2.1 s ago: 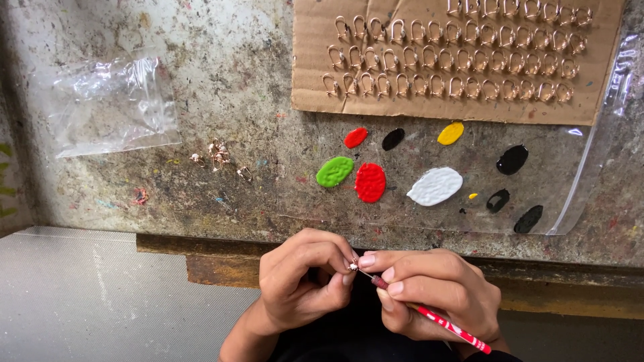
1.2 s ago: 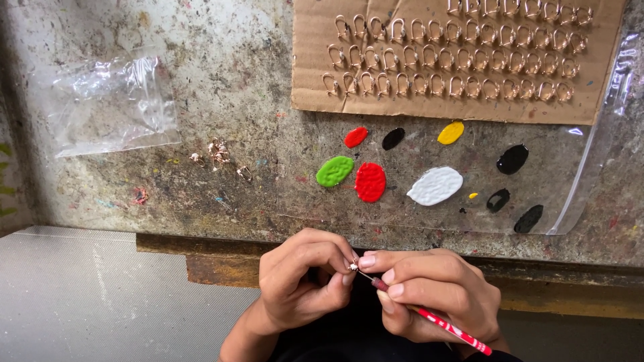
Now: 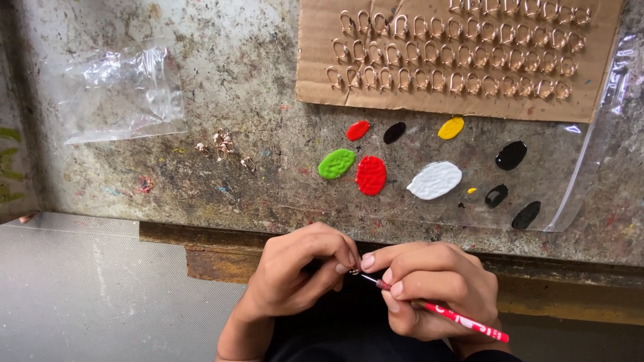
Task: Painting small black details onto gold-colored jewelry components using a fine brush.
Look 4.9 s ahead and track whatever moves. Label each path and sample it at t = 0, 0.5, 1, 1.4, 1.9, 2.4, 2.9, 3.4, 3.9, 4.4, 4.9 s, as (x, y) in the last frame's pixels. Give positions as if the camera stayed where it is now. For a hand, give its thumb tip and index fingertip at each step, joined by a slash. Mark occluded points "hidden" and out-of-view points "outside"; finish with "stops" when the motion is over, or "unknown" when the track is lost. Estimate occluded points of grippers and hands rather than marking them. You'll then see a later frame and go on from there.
red fine paintbrush: (437, 310) (435, 304) (430, 304) (425, 304) (421, 304) (420, 305) (419, 305) (428, 304) (449, 312) (584, 261) (578, 234)
left hand: (346, 257)/(346, 264) (348, 257)/(350, 256) (345, 254)/(349, 254) (347, 253)/(348, 252) (347, 250)/(349, 251) (346, 251)/(348, 251) (346, 250)/(349, 252) (345, 250)/(348, 252) (346, 252)/(347, 257) (346, 259)/(339, 268) (352, 257)/(348, 262)
right hand: (386, 290)/(395, 290) (390, 285)/(397, 286) (379, 280)/(392, 284) (375, 279)/(388, 282) (371, 276)/(384, 280) (372, 281)/(382, 281) (371, 282)/(381, 282) (379, 281)/(393, 281) (407, 283)/(417, 287) (547, 213)/(555, 229) (539, 192)/(556, 205)

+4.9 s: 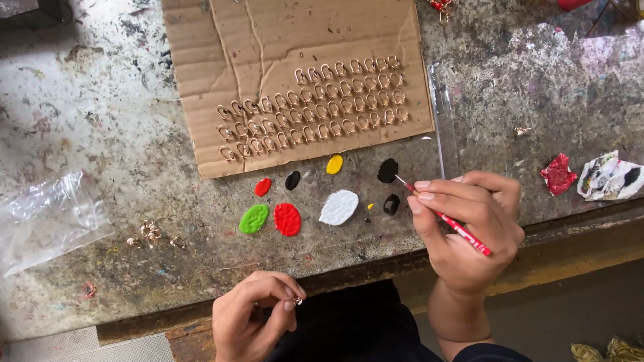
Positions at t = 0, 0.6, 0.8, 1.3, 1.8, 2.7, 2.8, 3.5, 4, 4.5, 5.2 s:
red fine paintbrush: (446, 217) (476, 253) (470, 249) (470, 248) (413, 304) (346, 307) (348, 307) (346, 307) (350, 308) (476, 259) (470, 250)
left hand: (289, 293)/(288, 299) (291, 290)/(288, 301) (292, 290)/(289, 302) (291, 289)/(290, 296) (284, 288)/(285, 293) (280, 288)/(279, 287) stops
right hand: (411, 193)/(424, 200) (450, 229)/(461, 239) (442, 225)/(452, 233) (443, 223)/(455, 231) (380, 311)/(382, 310) (308, 294)/(317, 297) (310, 296)/(318, 297) (308, 299)/(318, 296) (313, 301)/(324, 298) (450, 232)/(464, 242) (444, 224)/(457, 231)

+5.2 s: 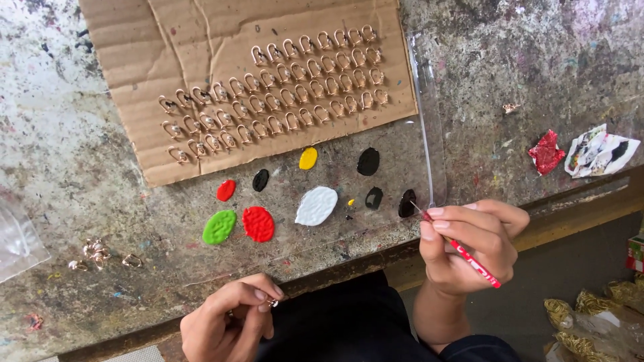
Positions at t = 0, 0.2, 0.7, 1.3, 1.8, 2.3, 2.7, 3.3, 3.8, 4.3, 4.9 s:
red fine paintbrush: (457, 245) (468, 256) (331, 326) (330, 319) (330, 319) (328, 321) (328, 322) (328, 323) (329, 324) (330, 324) (415, 306)
right hand: (429, 219)/(443, 225) (443, 229)/(457, 236) (285, 317)/(296, 316) (284, 304)/(294, 310) (286, 308)/(293, 309) (283, 308)/(295, 308) (284, 311)/(295, 311) (286, 312)/(295, 312) (286, 315)/(297, 313) (287, 313)/(298, 312) (384, 296)/(399, 288)

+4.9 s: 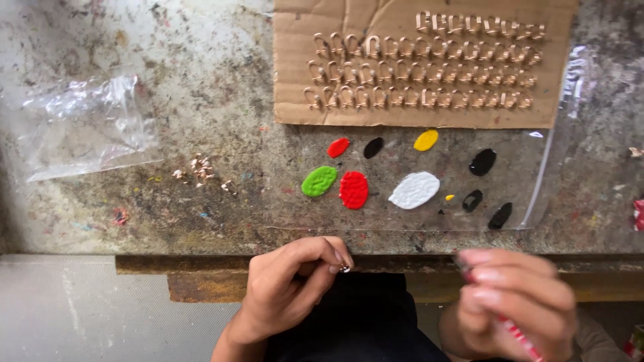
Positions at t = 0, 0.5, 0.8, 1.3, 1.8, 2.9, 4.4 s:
red fine paintbrush: (501, 316) (582, 276) (577, 267) (575, 269) (487, 321) (416, 301) (416, 302)
right hand: (467, 296)/(484, 294) (549, 242)/(557, 252) (548, 234)/(554, 246) (548, 240)/(550, 246) (458, 327)/(446, 305) (368, 274)/(376, 277) (369, 280)/(380, 279)

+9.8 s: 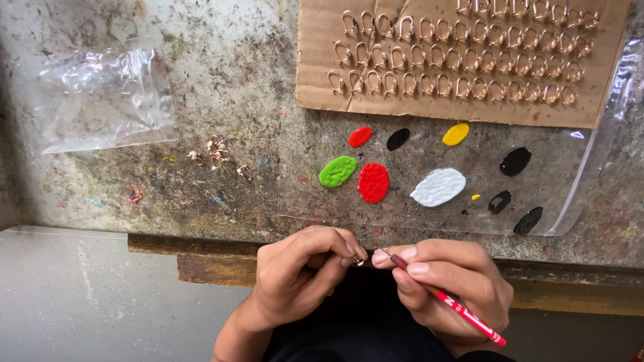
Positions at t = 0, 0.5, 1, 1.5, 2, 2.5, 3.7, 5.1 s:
red fine paintbrush: (446, 299) (447, 308) (445, 316) (451, 316) (445, 319) (441, 320) (426, 302) (424, 305)
left hand: (348, 253)/(346, 250) (346, 263)/(349, 267) (349, 266)/(350, 270) (351, 260)/(356, 268) (351, 260)/(351, 265) (345, 260)/(350, 262) (349, 249)/(346, 249) (348, 250)/(346, 251)
right hand: (400, 272)/(415, 272) (406, 279)/(422, 277) (398, 281)/(416, 283) (406, 284)/(422, 286) (401, 293)/(411, 296) (389, 290)/(403, 294) (378, 276)/(393, 277) (378, 278)/(390, 279)

